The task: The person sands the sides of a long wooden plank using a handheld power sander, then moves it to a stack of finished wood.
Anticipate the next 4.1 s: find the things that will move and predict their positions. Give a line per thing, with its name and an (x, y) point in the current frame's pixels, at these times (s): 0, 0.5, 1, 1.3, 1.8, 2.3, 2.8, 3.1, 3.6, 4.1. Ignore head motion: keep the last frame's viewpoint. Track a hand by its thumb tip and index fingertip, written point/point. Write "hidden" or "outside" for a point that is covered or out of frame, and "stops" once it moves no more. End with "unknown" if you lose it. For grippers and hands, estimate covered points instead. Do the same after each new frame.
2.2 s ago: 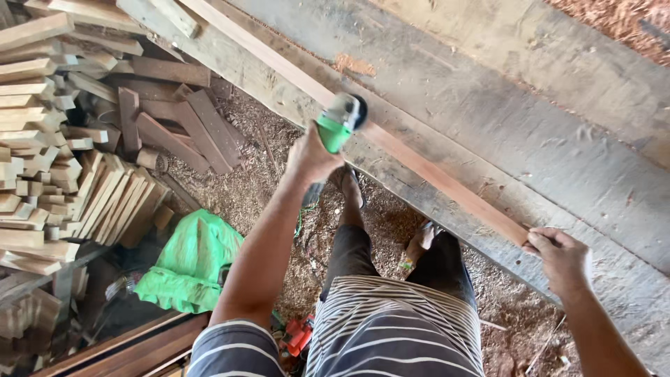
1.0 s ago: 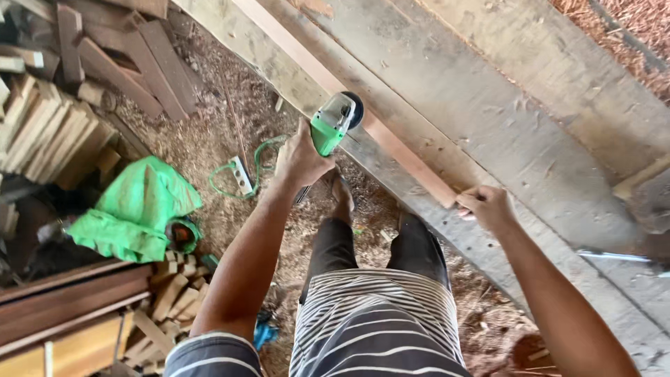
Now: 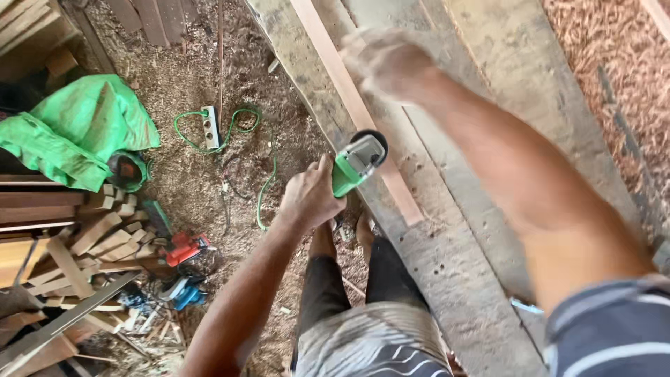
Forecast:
green handheld power sander: (352, 168) (380, 214) (355, 193) (365, 197) (386, 271) (237, 260) (166, 269) (154, 270) (139, 265) (85, 171)
long narrow wooden plank: (340, 79) (335, 73) (342, 88) (341, 82) (341, 91) (300, 33) (216, 81) (188, 96) (212, 84) (303, 26)
left hand: (339, 195)/(331, 169) (363, 239)/(360, 202) (343, 223)/(333, 185) (352, 227)/(347, 187) (373, 288)/(372, 256) (244, 291)/(224, 268) (184, 296)/(159, 273) (171, 299)/(148, 279) (161, 291)/(139, 270) (119, 202)/(87, 184)
right hand: (375, 78)/(345, 54) (351, 115)/(320, 67) (351, 113)/(323, 70) (347, 109)/(319, 65) (347, 111)/(325, 67) (366, 176)/(390, 152) (306, 205)/(289, 208) (265, 239)/(281, 226) (272, 226)/(287, 198) (382, 192)/(390, 183)

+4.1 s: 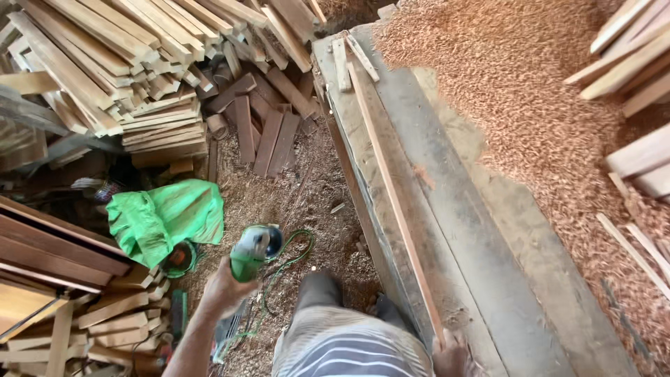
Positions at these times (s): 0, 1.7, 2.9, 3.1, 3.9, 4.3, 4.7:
green handheld power sander: (248, 258) (333, 34) (336, 49) (346, 64) (366, 130) (368, 145) (364, 121)
long narrow wooden plank: (397, 204) (382, 179) (382, 186) (379, 182) (385, 185) (386, 189) (387, 208)
left hand: (261, 286)/(240, 267) (325, 43)/(326, 32) (330, 61)/(329, 48) (336, 76)/(337, 61) (355, 142)/(359, 126) (358, 154)/(358, 139) (355, 134)/(356, 115)
right hand: (436, 339)/(442, 333) (410, 258)/(413, 260) (426, 293)/(428, 285) (422, 294)/(425, 287) (415, 271)/(419, 270) (419, 284)/(433, 276) (452, 362)/(460, 360)

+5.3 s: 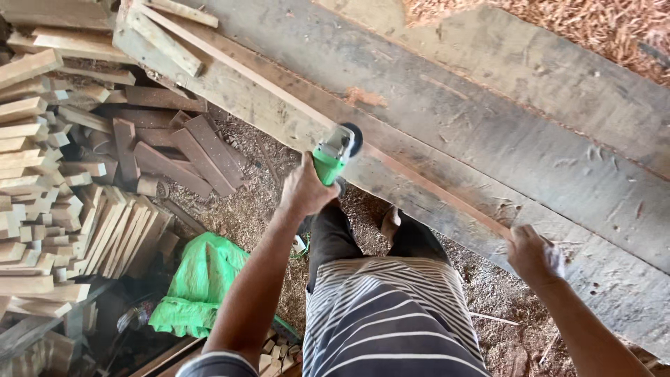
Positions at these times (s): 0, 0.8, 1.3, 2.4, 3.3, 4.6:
green handheld power sander: (331, 158) (315, 158) (395, 202) (444, 239) (454, 248) (487, 265)
long narrow wooden plank: (340, 131) (348, 133) (364, 148) (370, 161) (376, 164) (381, 168)
left hand: (337, 186)/(316, 159) (323, 189)/(303, 165) (402, 232)/(380, 207) (450, 268)/(424, 247) (460, 281)/(430, 249) (483, 298)/(466, 260)
right hand: (508, 237)/(513, 231) (523, 247)/(527, 244) (512, 243)/(518, 243) (398, 174)/(396, 169) (384, 181)/(394, 170) (379, 181)/(396, 175)

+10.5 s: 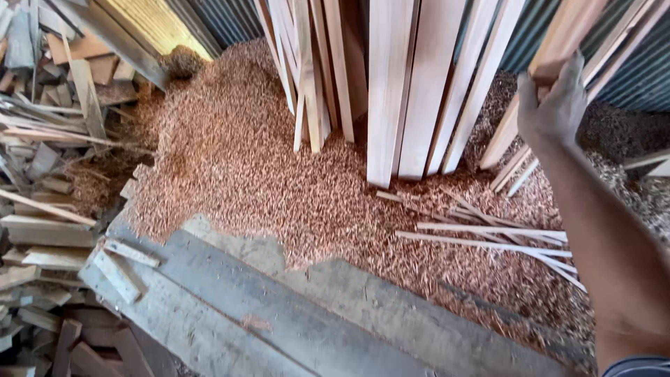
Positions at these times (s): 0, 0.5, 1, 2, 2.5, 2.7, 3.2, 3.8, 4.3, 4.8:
long reddish wooden plank: (555, 54) (398, 215) (291, 376) outside outside outside outside (257, 364) stops
right hand: (529, 75)/(550, 60) (374, 302)/(382, 290) outside outside outside outside outside outside outside outside

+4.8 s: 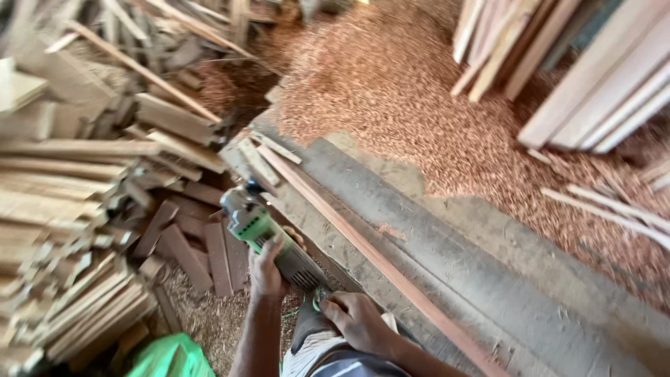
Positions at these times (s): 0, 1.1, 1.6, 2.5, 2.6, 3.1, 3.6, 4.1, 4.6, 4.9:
green handheld power sander: (263, 234) (237, 144) (238, 141) (260, 162) (271, 173) (256, 161) (274, 177) (321, 229) (255, 154) (286, 179)
long reddish wooden plank: (378, 261) (345, 225) (346, 228) (345, 230) (345, 233) (353, 242) (375, 263) stops
left hand: (283, 237)/(286, 233) (238, 159)/(230, 148) (235, 157)/(225, 130) (252, 177)/(251, 161) (261, 186)/(263, 171) (251, 176)/(245, 161) (267, 194)/(262, 175) (309, 242)/(309, 222) (256, 171)/(248, 157) (286, 194)/(277, 178)
right hand: (322, 299)/(329, 318) (353, 233)/(367, 223) (359, 241)/(370, 230) (354, 240)/(365, 228) (354, 240)/(365, 228) (395, 288)/(413, 272) (431, 316)/(434, 296) (426, 313)/(430, 294) (431, 321)/(436, 302) (424, 310)/(429, 296)

